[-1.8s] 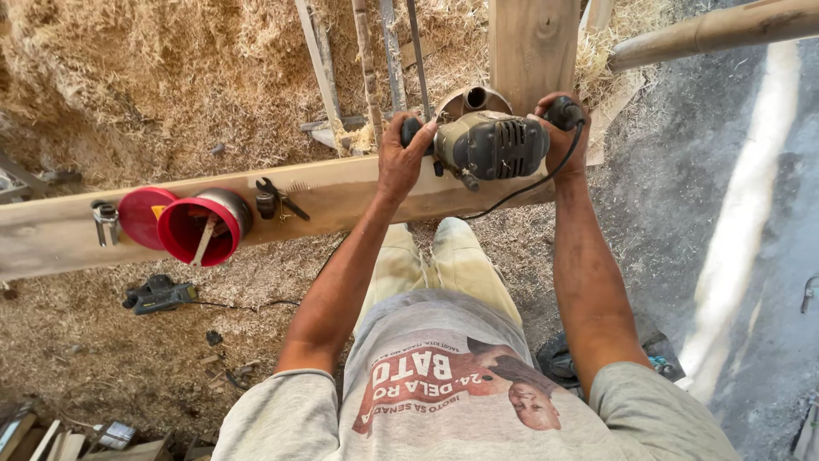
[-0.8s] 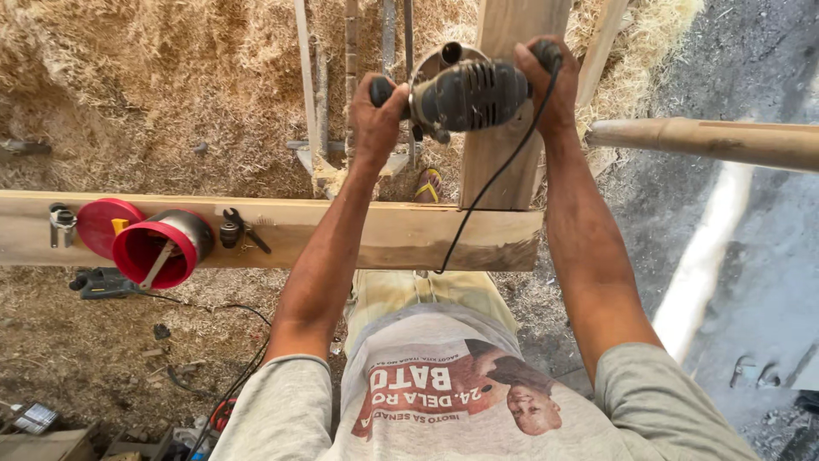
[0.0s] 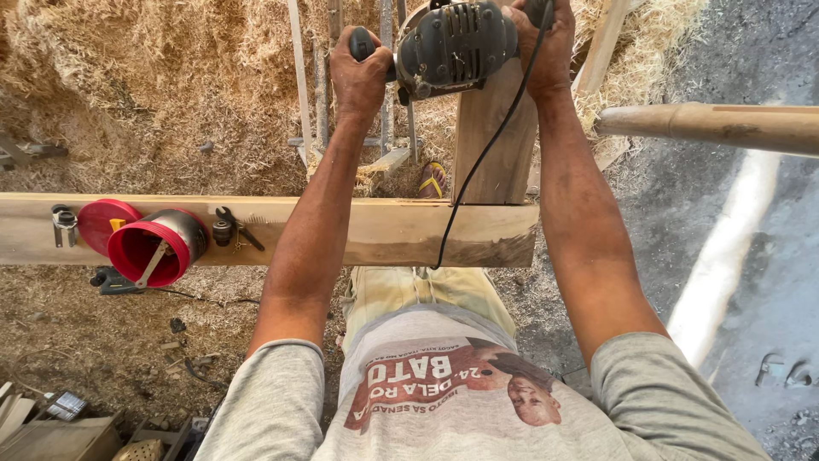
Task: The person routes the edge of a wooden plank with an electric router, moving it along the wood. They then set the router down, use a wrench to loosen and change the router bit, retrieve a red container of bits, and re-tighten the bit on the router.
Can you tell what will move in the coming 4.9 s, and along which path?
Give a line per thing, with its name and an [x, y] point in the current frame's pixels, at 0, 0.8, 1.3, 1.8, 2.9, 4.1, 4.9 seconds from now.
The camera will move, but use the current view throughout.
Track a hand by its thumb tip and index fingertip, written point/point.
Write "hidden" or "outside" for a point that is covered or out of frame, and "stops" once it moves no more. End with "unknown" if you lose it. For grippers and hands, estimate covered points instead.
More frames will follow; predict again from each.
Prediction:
electric router: [450, 47] [446, 50] [449, 48] [451, 51] [451, 54] [444, 87] [288, 301]
left hand: [386, 45]/[374, 45] [383, 52]/[370, 54] [384, 51]/[373, 53] [387, 52]/[376, 54] [386, 57]/[377, 59] [379, 84]/[367, 83] [246, 260]/[244, 246]
right hand: [505, 4]/outside [498, 5]/outside [502, 11]/[509, 8] [499, 6]/[509, 7] [501, 14]/[509, 10] [495, 56]/[501, 53] [346, 298]/[357, 293]

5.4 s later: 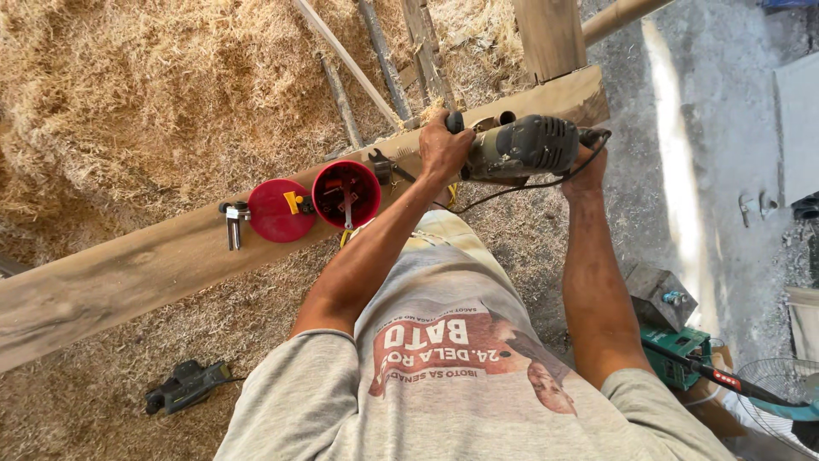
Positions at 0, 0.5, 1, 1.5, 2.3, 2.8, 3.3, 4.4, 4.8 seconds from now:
electric router: [522, 147] [540, 145] [556, 126] [558, 131] [616, 101] [609, 118] [590, 148] stops
left hand: [468, 133]/[456, 127] [497, 128]/[493, 115] [496, 111]/[482, 97] [501, 103]/[479, 105] [550, 103]/[534, 99] [547, 121]/[525, 112] [517, 184]/[504, 173] [420, 343]/[421, 344] [471, 429]/[467, 424]
right hand: [563, 129]/[565, 126] [576, 140]/[586, 125] [577, 142]/[592, 124] [593, 149]/[598, 120] [632, 96]/[632, 83] [626, 111]/[646, 92] [562, 182]/[562, 185] [417, 320]/[412, 317] [465, 410]/[458, 404]

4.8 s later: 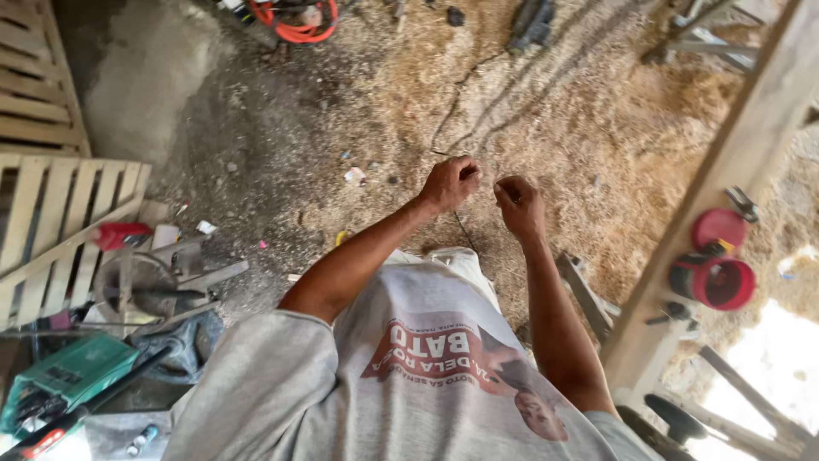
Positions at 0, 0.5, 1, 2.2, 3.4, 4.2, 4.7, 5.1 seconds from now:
silver adjustable wrench: hidden hidden hidden outside outside [427, 99] [453, 394] [543, 442]
left hand: [481, 176]/[476, 175] [285, 132]/[286, 131] outside outside outside [428, 68]/[434, 75] [474, 383]/[469, 382] [570, 418]/[572, 419]
right hand: [498, 188]/[499, 186] [310, 125]/[315, 122] outside outside outside [422, 94]/[403, 110] [451, 392]/[435, 377] [545, 440]/[523, 422]

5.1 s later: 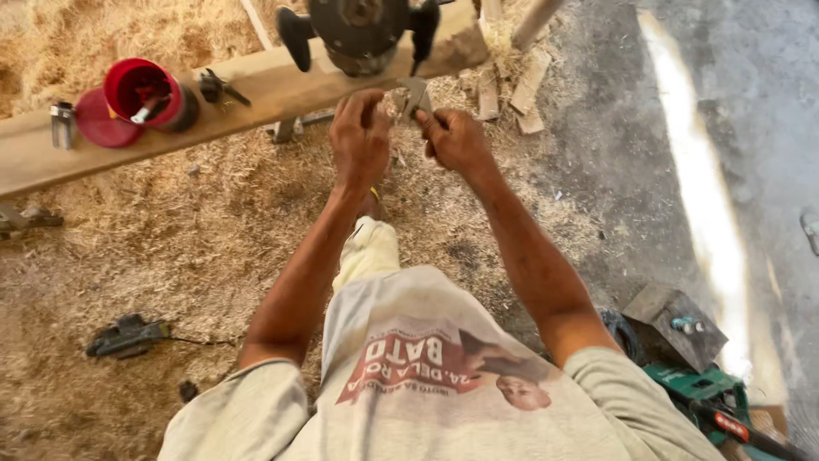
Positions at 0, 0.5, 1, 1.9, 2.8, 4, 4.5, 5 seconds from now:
silver adjustable wrench: [425, 113] [411, 68] [406, 67] [321, 102] [305, 108] [383, 110] [413, 102] [407, 93]
dark flat spanner: [227, 87] [227, 87] [227, 87] [231, 92] [240, 100] outside outside outside
left hand: [379, 117]/[380, 108] [348, 25]/outside [361, 17]/[364, 13] [238, 101]/[242, 110] [257, 110]/[251, 114] outside outside outside
right hand: [421, 116]/[425, 140] [394, 48]/[399, 79] [386, 37]/[393, 80] [287, 82]/[312, 115] [277, 98]/[299, 121] [362, 94]/[372, 124] [399, 79]/[400, 112] [397, 69]/[396, 104]

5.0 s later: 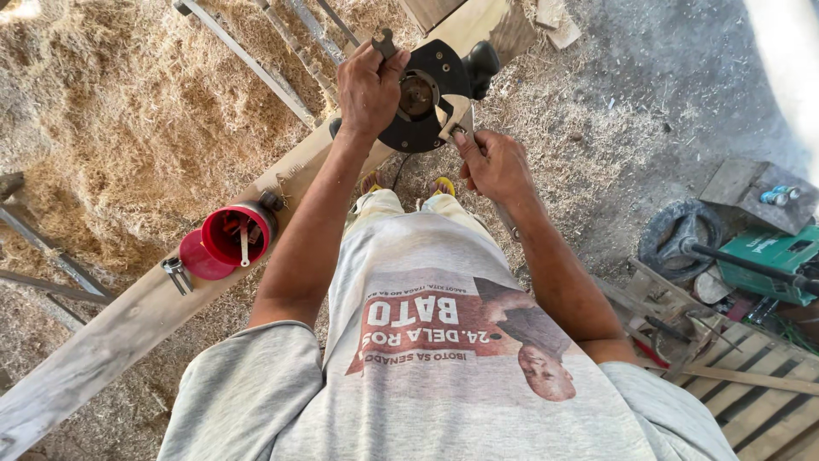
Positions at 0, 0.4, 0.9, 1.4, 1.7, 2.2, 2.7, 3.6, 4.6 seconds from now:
electric router: [420, 96] [421, 98] [420, 95] [419, 94] [421, 94] [428, 95] [431, 93] stops
silver adjustable wrench: [473, 151] [470, 155] [475, 130] [480, 129] [479, 133] [477, 132] [487, 137] [482, 152] [477, 157]
dark flat spanner: [384, 47] [386, 42] [386, 37] [385, 39] [387, 36] [395, 38] [398, 36] [427, 47] [413, 45]
left hand: [405, 51]/[396, 58] [410, 46]/[399, 55] [408, 41]/[394, 61] [413, 41]/[399, 57] [418, 40]/[400, 60] [424, 43]/[404, 59] [428, 42]/[407, 61] [444, 54]/[426, 62] [430, 50]/[421, 60]
right hand: [457, 134]/[463, 162] [453, 136]/[457, 159] [449, 112]/[468, 142] [449, 113]/[471, 144] [448, 117]/[461, 145] [445, 108]/[458, 136] [454, 110]/[464, 136] [454, 109]/[460, 149] [449, 111]/[454, 152]

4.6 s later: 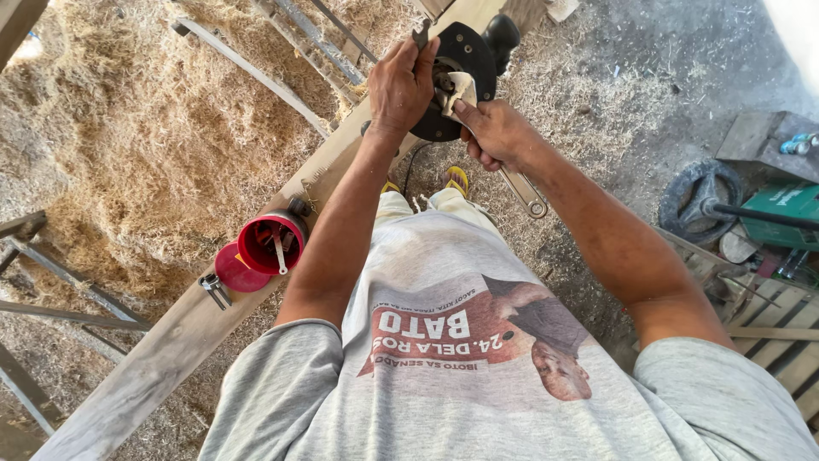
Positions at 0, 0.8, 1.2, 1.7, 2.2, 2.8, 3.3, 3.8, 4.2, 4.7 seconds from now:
electric router: [445, 83] [452, 92] [452, 90] [456, 95] [454, 95] [449, 93] [449, 94] [451, 91] [443, 95] [431, 98]
silver adjustable wrench: [490, 141] [490, 150] [493, 148] [518, 143] [509, 143] [506, 141] [505, 145] [508, 139] [495, 147] [481, 151]
dark flat spanner: [420, 37] [427, 48] [426, 49] [429, 53] [423, 62] [419, 58] [421, 60] [424, 56] [412, 61] [401, 63]
left hand: [433, 41]/[425, 52] [440, 50]/[427, 62] [439, 54]/[426, 70] [442, 58]/[429, 76] [438, 64]/[429, 76] [433, 61]/[424, 67] [434, 64]/[424, 78] [437, 60]/[427, 66] [425, 63]/[415, 69] [416, 65]/[402, 83]
right hand: [458, 99]/[466, 139] [463, 111]/[469, 146] [464, 110]/[470, 142] [480, 117]/[494, 149] [473, 116]/[486, 150] [468, 112]/[483, 145] [467, 113]/[481, 146] [470, 109]/[485, 141] [458, 114]/[473, 147] [445, 116]/[458, 149]

